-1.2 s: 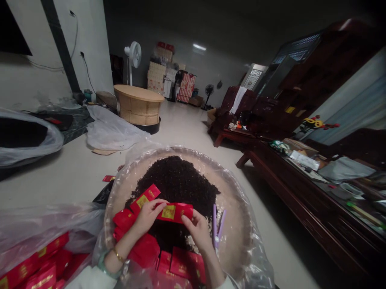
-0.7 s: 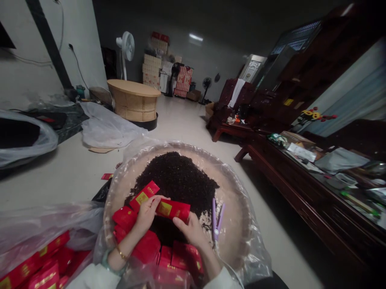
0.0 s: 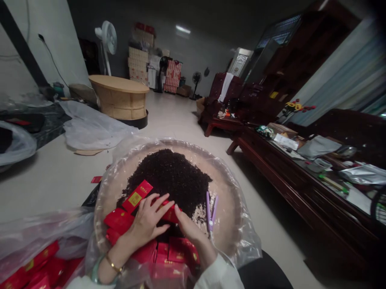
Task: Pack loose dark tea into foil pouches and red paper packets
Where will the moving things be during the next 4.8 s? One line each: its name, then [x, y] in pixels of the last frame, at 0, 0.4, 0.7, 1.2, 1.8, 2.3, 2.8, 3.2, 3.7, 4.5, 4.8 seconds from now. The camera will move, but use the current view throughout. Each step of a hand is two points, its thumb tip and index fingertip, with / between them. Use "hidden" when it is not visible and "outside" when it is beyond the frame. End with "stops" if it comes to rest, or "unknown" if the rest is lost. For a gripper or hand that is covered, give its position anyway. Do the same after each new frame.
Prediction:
red tea packet with gold label: [169, 212] [167, 211] [157, 200] [149, 196] [148, 195] stops
left hand: [164, 218]/[169, 199] [160, 215]/[168, 201] [156, 205]/[156, 192] [151, 198]/[147, 187] [150, 197]/[146, 186] [150, 197]/[147, 187] [150, 196]/[145, 186] stops
right hand: [175, 203]/[159, 206] [178, 200]/[160, 207] [194, 188]/[195, 185] [180, 186]/[188, 179] [156, 195]/[163, 177] [154, 210]/[158, 204] [160, 200]/[165, 188] [149, 211]/[153, 189] [144, 210]/[149, 206] [152, 198]/[158, 197] [181, 176]/[180, 181]

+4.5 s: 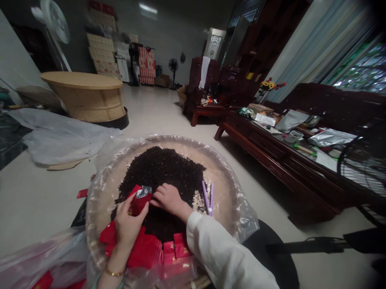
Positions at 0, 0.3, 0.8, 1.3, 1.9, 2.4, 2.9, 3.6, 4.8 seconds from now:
red tea packet with gold label: [141, 200] [141, 200] [147, 202] [153, 203] [151, 204] [138, 201] [137, 201] [138, 202] [153, 204]
left hand: [145, 201]/[136, 193] [145, 202]/[136, 193] [150, 204]/[144, 194] [154, 207]/[150, 196] [154, 207]/[148, 195] [142, 200]/[133, 192] [142, 200]/[133, 192] [143, 201]/[134, 192] [155, 208]/[152, 196]
right hand: [148, 202]/[155, 199] [174, 173]/[174, 179] [194, 172]/[181, 170] [185, 171]/[169, 171] [175, 172]/[153, 176] [168, 219]/[165, 192] [146, 223]/[148, 211] [143, 226]/[151, 214] [180, 171]/[163, 172]

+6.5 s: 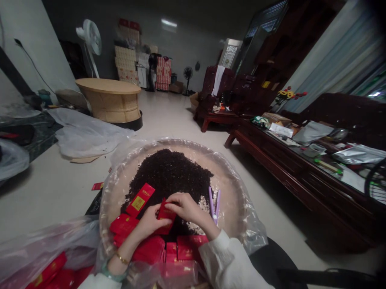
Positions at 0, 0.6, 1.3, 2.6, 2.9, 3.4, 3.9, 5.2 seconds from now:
red tea packet with gold label: [166, 218] [168, 220] [159, 215] [159, 223] [159, 222] [159, 221] [160, 219] [158, 224]
purple handheld heat sealer: [214, 208] [214, 208] [212, 203] [172, 201] [172, 201] [172, 200] [177, 195] [215, 201]
left hand: [170, 221]/[171, 210] [172, 223]/[173, 218] [170, 209]/[168, 205] [165, 202]/[170, 209] [158, 195]/[170, 207] [158, 195]/[170, 207] [158, 195]/[169, 204] [167, 203]/[165, 204]
right hand: [166, 205]/[165, 210] [160, 207]/[169, 197] [207, 194]/[213, 183] [165, 201]/[165, 204] [164, 199]/[166, 205] [164, 199]/[166, 205] [170, 193]/[170, 192] [211, 193]/[217, 192]

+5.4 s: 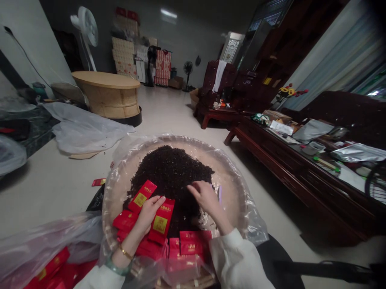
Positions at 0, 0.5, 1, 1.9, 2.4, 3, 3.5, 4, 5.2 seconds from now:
red tea packet with gold label: [161, 222] [161, 224] [76, 252] stops
red tea packet with gold label: [195, 239] [195, 239] [195, 239] [198, 247] [195, 216] [173, 212] [176, 221] [175, 213] [161, 192]
right hand: [189, 188]/[192, 188] [167, 198]/[170, 205] [154, 194]/[149, 189] [192, 260]/[180, 240] [194, 205]/[196, 209] [179, 197]/[177, 186] [178, 202]/[178, 206] [174, 210]/[177, 219] [195, 179]/[201, 174]

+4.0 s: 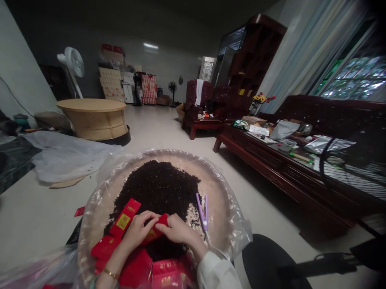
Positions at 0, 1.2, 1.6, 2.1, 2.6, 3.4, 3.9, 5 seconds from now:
red tea packet with gold label: [155, 229] [140, 209] [133, 207] stops
left hand: [158, 218]/[159, 222] [144, 211]/[139, 201] [139, 209]/[132, 201] stops
right hand: [157, 227]/[161, 236] [180, 191]/[187, 185] [171, 187]/[179, 179] [173, 186]/[185, 178] [156, 196]/[164, 178] [140, 218]/[139, 202] [146, 213]/[148, 203] [153, 196]/[154, 184]

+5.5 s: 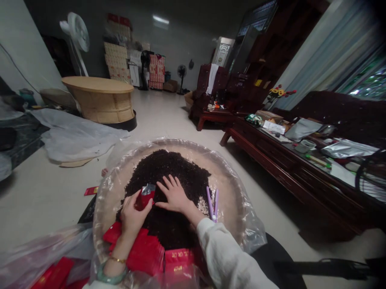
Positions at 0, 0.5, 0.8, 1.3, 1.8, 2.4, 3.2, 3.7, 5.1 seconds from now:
red tea packet with gold label: [145, 197] [145, 197] [146, 196] [146, 197] [147, 197] [147, 197] [147, 197] [150, 199] [155, 201]
left hand: [149, 198]/[141, 190] [149, 198]/[142, 190] [149, 198]/[141, 190] [150, 198]/[142, 190] [150, 198]/[143, 191] [150, 198]/[143, 190] [150, 199]/[144, 191] [153, 200]/[148, 191] [158, 203]/[152, 192]
right hand: [155, 205]/[157, 183] [155, 224]/[156, 212] [156, 206]/[162, 200] [165, 180]/[168, 180] [186, 168]/[183, 165] [162, 193]/[161, 184] [157, 192]/[162, 189] [194, 167]/[184, 170] [170, 180]/[158, 181]

